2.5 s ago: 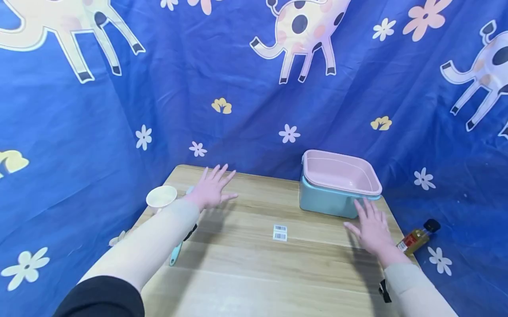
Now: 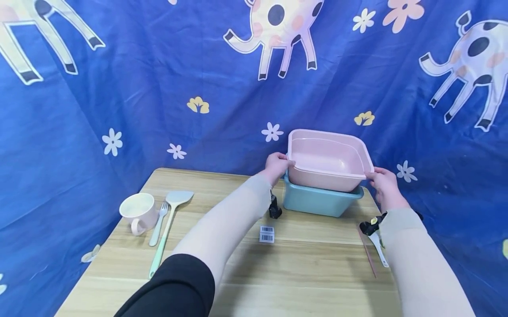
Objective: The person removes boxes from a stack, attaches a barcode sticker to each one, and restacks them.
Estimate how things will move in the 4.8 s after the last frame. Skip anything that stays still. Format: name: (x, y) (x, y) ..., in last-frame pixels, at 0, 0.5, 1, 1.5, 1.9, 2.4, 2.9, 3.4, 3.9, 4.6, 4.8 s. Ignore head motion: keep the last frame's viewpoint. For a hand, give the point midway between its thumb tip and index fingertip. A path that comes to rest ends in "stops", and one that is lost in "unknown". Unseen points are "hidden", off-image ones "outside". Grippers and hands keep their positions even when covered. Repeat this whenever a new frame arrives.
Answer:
pink plastic box: (329, 160) (308, 136) (251, 141) (230, 164) (230, 178) (233, 181) stops
left hand: (278, 162) (251, 136) (193, 138) (173, 160) (178, 177) (181, 181) (200, 207) (242, 236) (243, 237) (247, 232) (249, 230)
right hand: (356, 171) (337, 145) (280, 149) (256, 172) (251, 186) (251, 191) (258, 217) (254, 235) (255, 236) (251, 229) (249, 228)

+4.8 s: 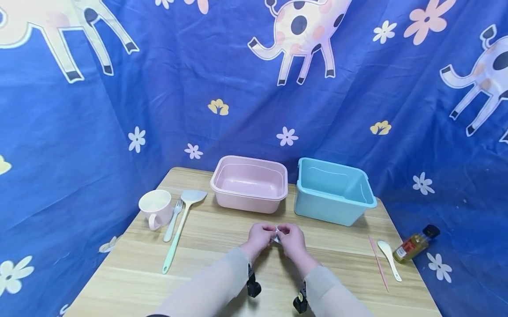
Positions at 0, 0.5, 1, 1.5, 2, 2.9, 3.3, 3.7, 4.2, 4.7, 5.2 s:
white barcode sticker: (276, 231) (277, 231) (279, 231) (282, 229) (285, 226) (292, 223) (290, 222) (285, 224) (282, 224) (283, 223) (288, 228)
left hand: (264, 234) (264, 235) (263, 235) (258, 237) (256, 236) (249, 240) (255, 230) (269, 223) (266, 224) (263, 226) (268, 229)
right hand: (264, 232) (265, 232) (267, 231) (273, 230) (278, 228) (286, 224) (284, 223) (276, 224) (270, 228) (279, 223) (282, 229)

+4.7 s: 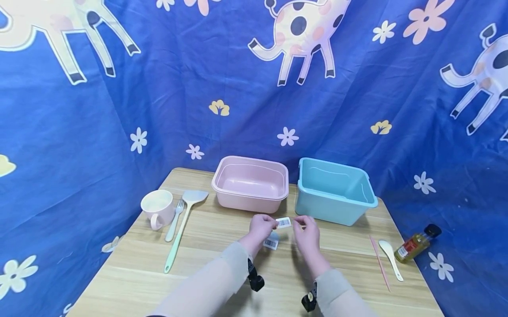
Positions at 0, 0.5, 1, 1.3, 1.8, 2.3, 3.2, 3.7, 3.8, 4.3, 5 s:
white barcode sticker: (283, 223) (288, 227) (302, 223) (311, 222) (323, 219) (331, 215) (332, 208) stops
left hand: (264, 226) (268, 228) (279, 220) (292, 219) (304, 217) (312, 219) (315, 217) stops
right hand: (279, 223) (283, 228) (295, 224) (305, 222) (316, 219) (325, 217) (322, 210) stops

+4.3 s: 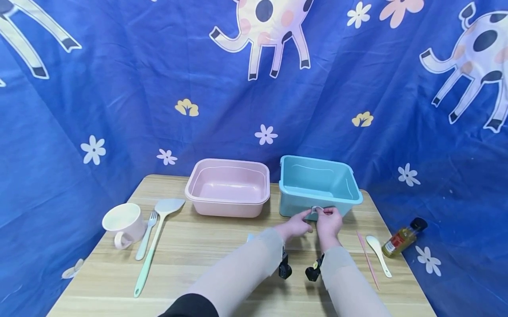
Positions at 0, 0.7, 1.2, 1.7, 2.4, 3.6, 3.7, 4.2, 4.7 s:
left hand: (300, 221) (300, 220) (303, 218) (303, 218) (300, 218) (305, 214) (304, 215) (299, 219) (254, 230)
right hand: (307, 210) (308, 211) (308, 211) (311, 211) (313, 212) (311, 210) (310, 210) (309, 216) (275, 231)

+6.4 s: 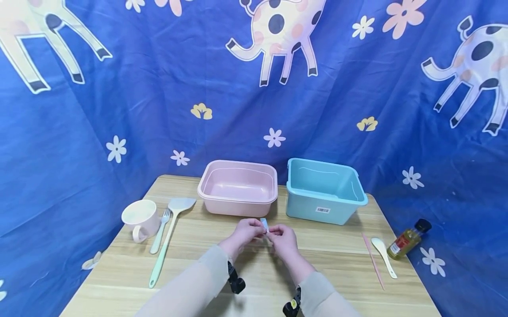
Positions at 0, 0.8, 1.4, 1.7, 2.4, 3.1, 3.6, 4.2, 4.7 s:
white barcode sticker: (267, 233) (271, 235) (274, 233) (275, 233) (276, 233) (272, 233) (266, 230) (258, 226) (240, 226)
pale blue sticker backing paper: (264, 226) (268, 227) (263, 228) (260, 230) (256, 246) (250, 250) stops
left hand: (252, 231) (253, 233) (244, 232) (240, 232) (236, 243) (257, 237) (256, 237) (238, 227) (221, 228)
right hand: (254, 234) (259, 234) (265, 234) (269, 234) (269, 234) (262, 234) (258, 234) (252, 231) (234, 230)

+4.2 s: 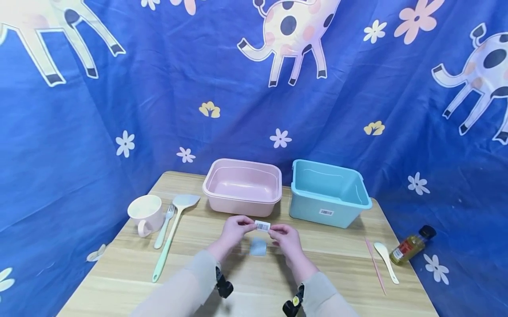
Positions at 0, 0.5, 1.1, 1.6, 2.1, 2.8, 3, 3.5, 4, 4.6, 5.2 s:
white barcode sticker: (263, 225) (245, 225) (239, 214) stops
left hand: (242, 226) (226, 226) (221, 217) (221, 215) (221, 212) stops
right hand: (256, 230) (238, 229) (230, 220) (229, 217) stops

